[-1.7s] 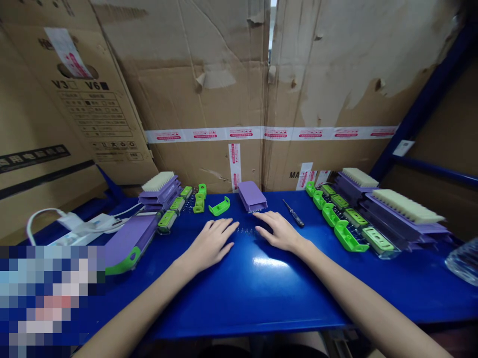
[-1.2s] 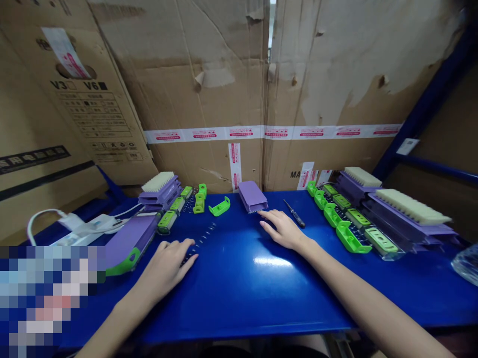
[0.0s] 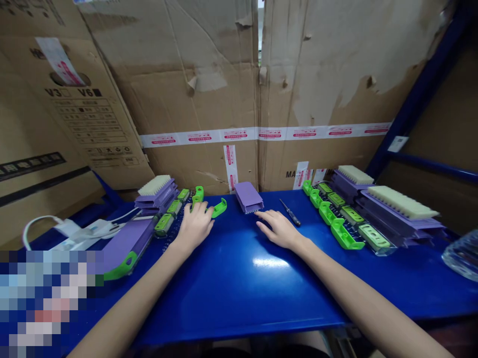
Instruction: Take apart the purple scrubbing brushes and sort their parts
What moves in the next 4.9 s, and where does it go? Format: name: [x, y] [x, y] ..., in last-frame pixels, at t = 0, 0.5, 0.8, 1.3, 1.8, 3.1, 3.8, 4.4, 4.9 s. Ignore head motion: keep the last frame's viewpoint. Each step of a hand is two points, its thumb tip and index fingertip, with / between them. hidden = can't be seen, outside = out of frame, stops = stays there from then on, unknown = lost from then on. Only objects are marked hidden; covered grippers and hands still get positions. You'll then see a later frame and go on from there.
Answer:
green end cap: [217, 209] [212, 215] [197, 212] [189, 220] [191, 214] [191, 220] [189, 218] [189, 219] [187, 222]
left hand: [212, 219]/[213, 211] [205, 226]/[218, 223] [198, 221]/[206, 219] [189, 230]/[197, 228] [194, 226]/[198, 223] [194, 232]/[193, 229] [191, 229]/[191, 226] [188, 228]/[185, 221] [142, 237]/[123, 230]

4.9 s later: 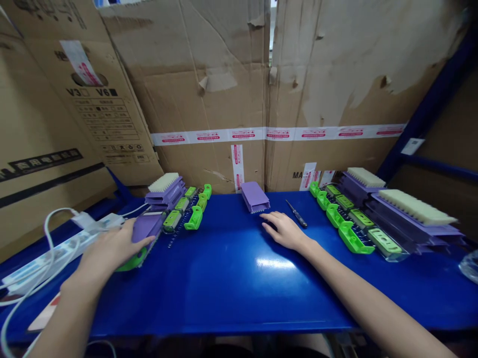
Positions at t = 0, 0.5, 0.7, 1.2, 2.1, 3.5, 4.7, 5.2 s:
purple scrubbing brush: [139, 235] [137, 237] [137, 236] [133, 239] [140, 222] [231, 225] [226, 226] [226, 226]
hollow purple brush housing: [255, 197] [255, 197] [255, 197] [255, 197] [255, 197] [255, 197] [259, 184] [146, 211]
green end cap: [133, 262] [131, 262] [130, 262] [125, 265] [130, 251] [218, 247] hidden [212, 244]
clear plastic cap: hidden hidden hidden hidden [161, 198] [248, 211] stops
green and white insert block: hidden hidden hidden hidden [159, 197] [246, 210] stops
left hand: [151, 231]/[134, 224] [152, 230]/[131, 228] [150, 230]/[128, 227] [147, 228]/[121, 222] [155, 216]/[124, 202] [248, 222]/[232, 205] [267, 194]/[256, 179] [153, 213]/[144, 200]
right hand: [264, 224]/[258, 217] [264, 224]/[258, 217] [264, 224]/[259, 217] [264, 224]/[259, 217] [264, 224]/[259, 217] [272, 214]/[268, 209] [283, 206]/[279, 202] [280, 207]/[276, 203]

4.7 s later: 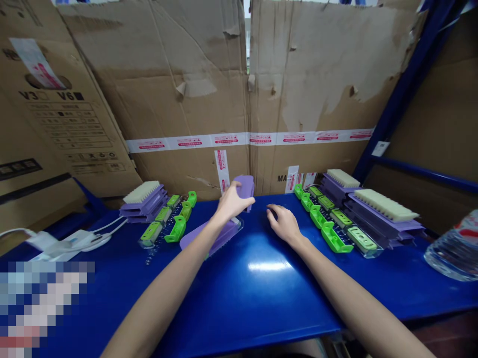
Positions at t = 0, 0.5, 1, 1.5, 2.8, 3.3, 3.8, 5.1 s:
purple scrubbing brush: [212, 235] [212, 235] [212, 235] [212, 235] [243, 223] [244, 224] [238, 220] [225, 212]
hollow purple brush housing: [243, 190] [117, 227] [120, 246] [123, 245] [113, 250] stops
green end cap: hidden [195, 257] [195, 257] [195, 257] hidden hidden hidden [205, 209]
black screwdriver: [272, 224] [272, 224] [272, 224] [272, 224] [272, 224] [272, 224] hidden [267, 206]
clear plastic cap: [237, 222] [237, 222] [237, 222] [237, 222] [265, 222] [264, 219] [263, 216] [258, 213]
green and white insert block: [235, 221] [235, 221] [235, 221] [235, 221] [263, 223] [261, 220] [259, 217] [247, 212]
left hand: [251, 200]/[240, 185] [125, 229]/[116, 215] [121, 247]/[119, 234] [140, 238]/[128, 223] [248, 237]/[246, 208] [246, 233]/[247, 209] [243, 231]/[239, 206] [244, 215]/[238, 199]
right hand: [268, 210]/[265, 207] [265, 212]/[262, 208] [266, 213]/[263, 209] [265, 213]/[262, 209] [256, 216]/[252, 210] [254, 209]/[257, 210] [261, 203]/[262, 209] [274, 208]/[270, 204]

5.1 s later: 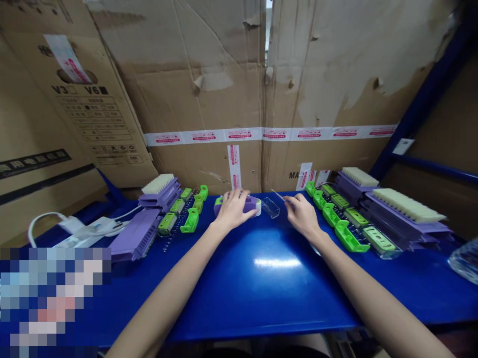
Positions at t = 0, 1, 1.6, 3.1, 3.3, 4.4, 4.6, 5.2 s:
purple scrubbing brush: [237, 206] [236, 205] [235, 206] [237, 208] [238, 207] [248, 205] [249, 210] [250, 210]
green end cap: [219, 202] [221, 201] [221, 201] hidden hidden [233, 207] [234, 214] [236, 219]
black screwdriver: [285, 200] [275, 210] [291, 203] hidden hidden [298, 215] stops
green and white insert block: [258, 207] [258, 205] [260, 200] [272, 201] [271, 202] [275, 197] stops
left hand: [256, 210]/[250, 194] [261, 205]/[259, 199] [263, 199]/[257, 197] [241, 203]/[235, 197] [241, 204]/[234, 197] [238, 212]/[233, 202] [242, 218]/[235, 206] [243, 223]/[235, 196]
right hand: [287, 204]/[283, 200] [275, 212]/[268, 207] [292, 206]/[289, 202] [274, 204]/[275, 204] [271, 206]/[273, 210] [264, 214]/[270, 195] [262, 217]/[266, 199] [266, 215]/[267, 199]

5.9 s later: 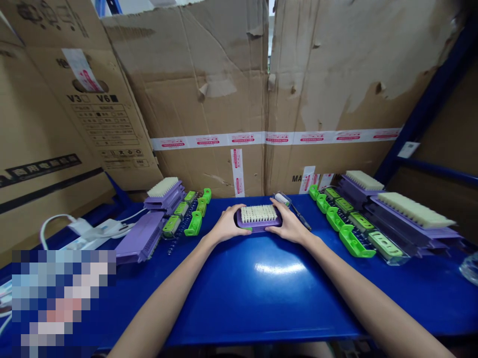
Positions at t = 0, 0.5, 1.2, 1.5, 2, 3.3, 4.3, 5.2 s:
purple scrubbing brush: [258, 218] [260, 217] [260, 218] [264, 213] [265, 215] [261, 208] stops
green and white insert block: [282, 200] [282, 200] [282, 200] [282, 200] [282, 200] [271, 202] [274, 203] [281, 193]
left hand: [250, 233]/[246, 205] [251, 237]/[249, 210] [251, 238]/[245, 213] [250, 233]/[240, 212] [238, 222]/[238, 209] [241, 205]/[235, 205] [249, 210]/[248, 215] [236, 203]/[231, 206]
right hand: [266, 228]/[269, 198] [269, 230]/[268, 198] [269, 229]/[267, 200] [271, 227]/[272, 196] [272, 225]/[277, 197] [271, 216]/[277, 195] [272, 210]/[276, 195] [279, 194]/[284, 194]

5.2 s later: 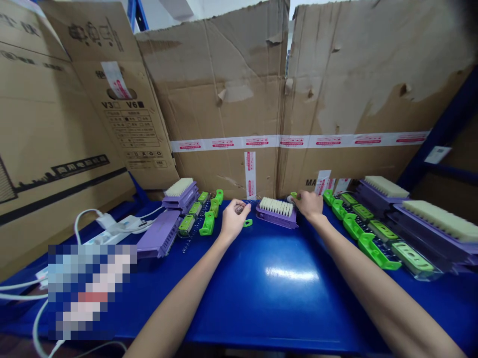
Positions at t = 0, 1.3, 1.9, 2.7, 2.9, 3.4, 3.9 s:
row of small screws: [240, 208] [263, 217] [272, 230] [271, 226] stops
left hand: [251, 205]/[245, 207] [262, 222]/[263, 215] [267, 233]/[268, 226] [262, 224]/[260, 214] [253, 221]/[250, 211] [252, 217]/[246, 217] [252, 217]/[245, 213]
right hand: [293, 198]/[298, 198] [277, 221]/[271, 214] [283, 225]/[279, 218] [281, 229]/[274, 219] [284, 228]/[278, 218] stops

